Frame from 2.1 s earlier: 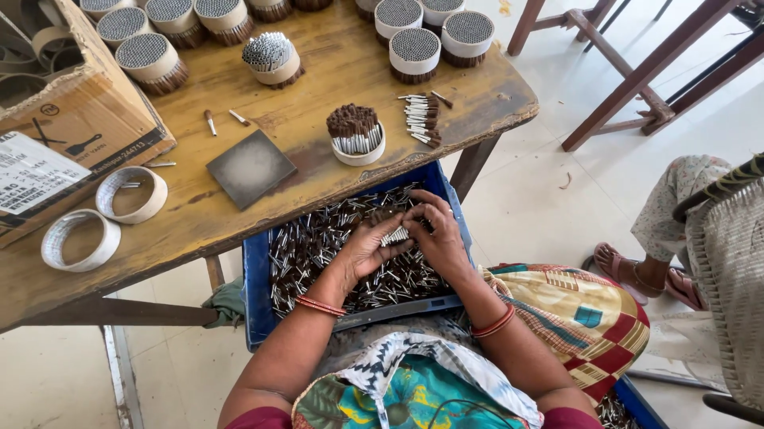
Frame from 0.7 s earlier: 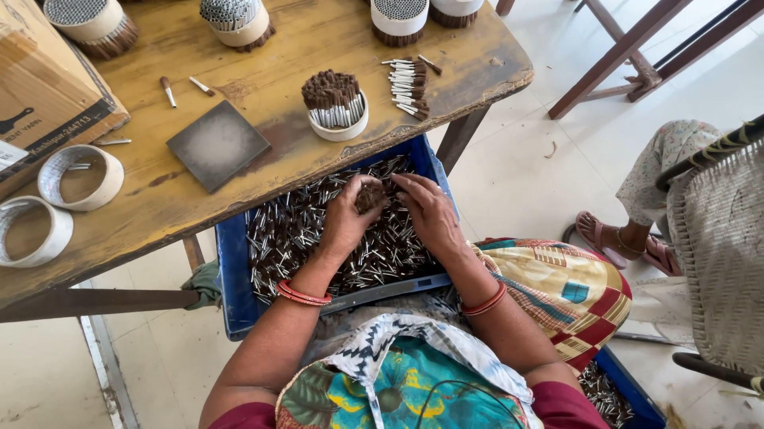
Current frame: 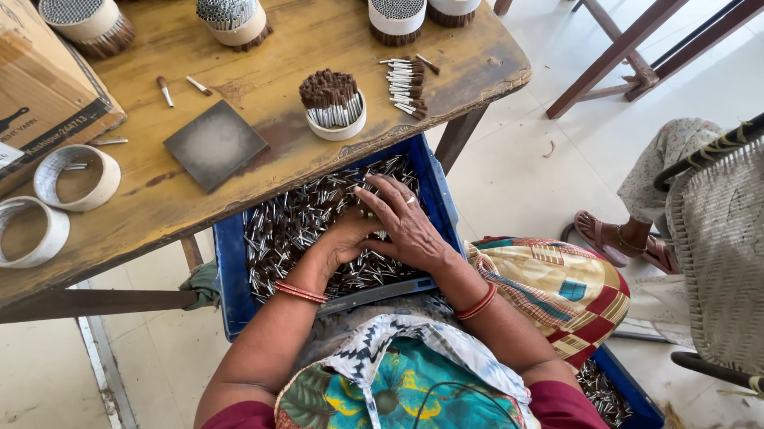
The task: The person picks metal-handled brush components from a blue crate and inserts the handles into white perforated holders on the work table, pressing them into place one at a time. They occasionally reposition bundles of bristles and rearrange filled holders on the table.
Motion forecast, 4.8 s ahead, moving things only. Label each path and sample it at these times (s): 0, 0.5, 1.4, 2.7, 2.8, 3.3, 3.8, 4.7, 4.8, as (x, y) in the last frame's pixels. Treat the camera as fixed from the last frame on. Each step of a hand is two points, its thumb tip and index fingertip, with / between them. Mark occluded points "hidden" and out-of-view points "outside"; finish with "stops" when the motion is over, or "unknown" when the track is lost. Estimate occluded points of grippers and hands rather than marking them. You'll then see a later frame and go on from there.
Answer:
bunch of metal-handled brown brush heads: (362, 211) (375, 222) (384, 183) (290, 113) (296, 114) hidden hidden hidden hidden
left hand: (389, 219)/(389, 200) (384, 229)/(363, 164) (342, 175)/(337, 160) (325, 157)/(253, 72) (325, 157)/(248, 76) (345, 281)/(398, 216) (384, 247)/(389, 229) (393, 249)/(373, 206) (395, 249)/(389, 219)
right hand: (364, 242)/(363, 190) (358, 243)/(368, 205) (366, 142)/(364, 164) (290, 140)/(285, 100) (282, 138)/(272, 71) (418, 175)/(415, 162) (407, 201)/(405, 185) (371, 240)/(370, 199) (375, 235)/(372, 217)

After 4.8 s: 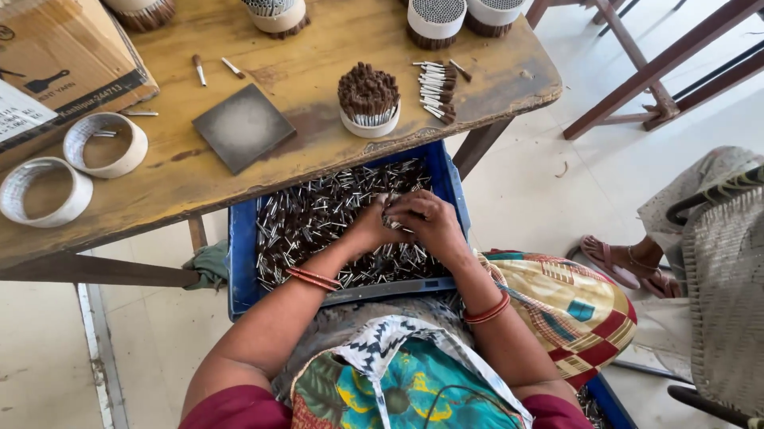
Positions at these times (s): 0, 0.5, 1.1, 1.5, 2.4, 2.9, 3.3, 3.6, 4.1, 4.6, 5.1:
bunch of metal-handled brown brush heads: (393, 212) (386, 195) (383, 197) (389, 206) (394, 222) (388, 204) (378, 201) (395, 201) (379, 203) (386, 202) (401, 198)
left hand: (410, 239)/(408, 209) (403, 219)/(392, 190) (396, 200)/(396, 192) (404, 214)/(401, 203) (396, 195)/(407, 201) (404, 223)/(400, 191) (390, 187)/(397, 186) (404, 220)/(399, 181) (392, 189)/(401, 188) (401, 221)/(400, 208) (400, 216)/(393, 185)
right hand: (397, 220)/(395, 202) (398, 206)/(402, 181) (395, 216)/(394, 205) (414, 203)/(409, 194) (418, 201)/(412, 189) (396, 215)/(393, 194) (392, 219)/(389, 204) (396, 212)/(398, 182) (401, 214)/(399, 201) (401, 217)/(392, 206) (397, 209)/(401, 180)

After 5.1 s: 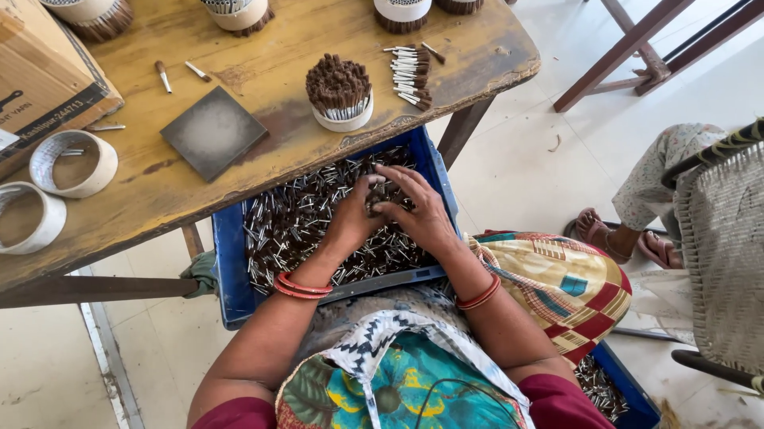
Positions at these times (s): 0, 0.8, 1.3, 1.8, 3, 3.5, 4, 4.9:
bunch of metal-handled brown brush heads: (384, 194) (373, 203) (370, 208) (363, 202) (363, 205) (370, 196) (363, 188) (364, 203)
left hand: (387, 212)/(377, 181) (386, 215)/(387, 202) (379, 194)/(383, 189) (361, 176)/(369, 181) (369, 186)/(376, 183) (379, 206)/(371, 185) (373, 184)/(379, 181) (371, 190)/(373, 182)
right hand: (378, 207)/(379, 176) (365, 241)/(363, 175) (392, 199)/(385, 188) (370, 235)/(351, 225) (366, 225)/(362, 195) (373, 215)/(366, 191) (380, 206)/(377, 193) (363, 225)/(367, 187)

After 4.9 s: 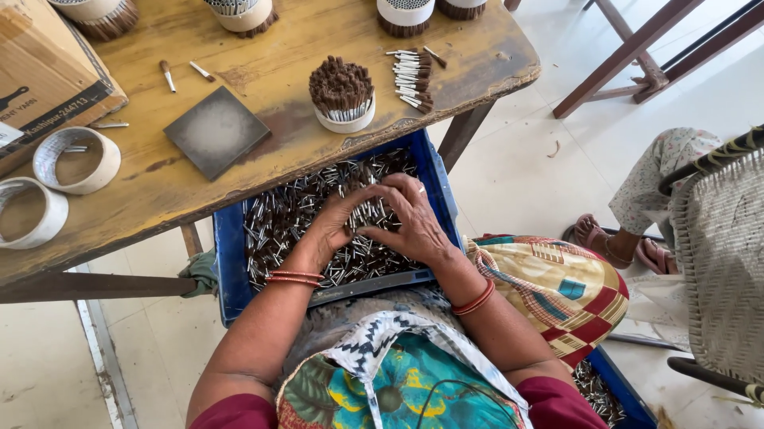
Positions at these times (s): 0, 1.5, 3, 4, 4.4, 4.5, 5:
bunch of metal-handled brown brush heads: (366, 205) (358, 205) (360, 191) (366, 206) (376, 201) (377, 202) (366, 197)
left hand: (373, 193)/(375, 185) (357, 181)/(365, 182) (375, 192)/(378, 188) (396, 234)/(400, 211) (389, 222)/(383, 192) (385, 218)/(381, 196) (380, 195)/(384, 191)
right hand: (365, 227)/(370, 190) (367, 236)/(366, 188) (388, 216)/(380, 200) (369, 247)/(363, 193) (387, 226)/(374, 212) (386, 232)/(371, 216) (385, 218)/(381, 204)

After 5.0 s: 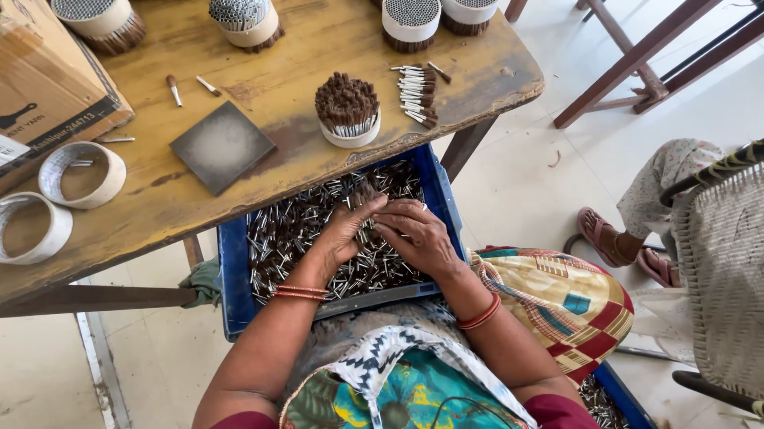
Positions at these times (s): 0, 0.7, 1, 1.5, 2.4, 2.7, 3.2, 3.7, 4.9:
bunch of metal-handled brown brush heads: (364, 205) (370, 207) (387, 215) (360, 206) (369, 216) (368, 206) (363, 206) (373, 210) (367, 214)
left hand: (379, 203)/(382, 199) (389, 219)/(378, 199) (397, 233)/(392, 187) (378, 202)/(378, 197) (386, 232)/(387, 206) (388, 219)/(383, 198) (380, 206)/(378, 196) (382, 221)/(370, 182) (381, 208)/(383, 203)
right hand: (384, 226)/(380, 212) (390, 208)/(386, 196) (390, 206)/(387, 200) (385, 214)/(382, 203) (364, 248)/(358, 193) (380, 216)/(377, 196) (387, 210)/(388, 198) (372, 231)/(368, 209) (706, 291)/(613, 154)

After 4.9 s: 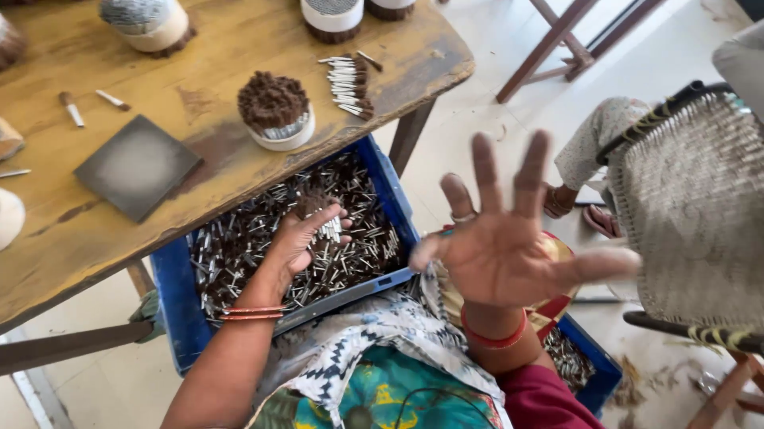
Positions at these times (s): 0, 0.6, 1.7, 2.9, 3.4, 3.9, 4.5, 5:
bunch of metal-handled brown brush heads: (320, 216) (325, 213) (329, 212) (353, 220) (333, 222) (323, 213) (333, 215) (325, 212)
left hand: (334, 209)/(335, 203) (341, 209)/(342, 203) (344, 208)/(343, 202) (371, 235)/(368, 208) (347, 218)/(348, 205) (334, 202)/(334, 192) (346, 206)/(347, 201) (319, 195)/(326, 191)
right hand: (634, 262)/(538, 137) outside (748, 386)/(678, 246) (352, 206)/(349, 195) (334, 255)/(329, 194) (345, 230)/(330, 189) (356, 200)/(352, 194) (333, 242)/(319, 237)

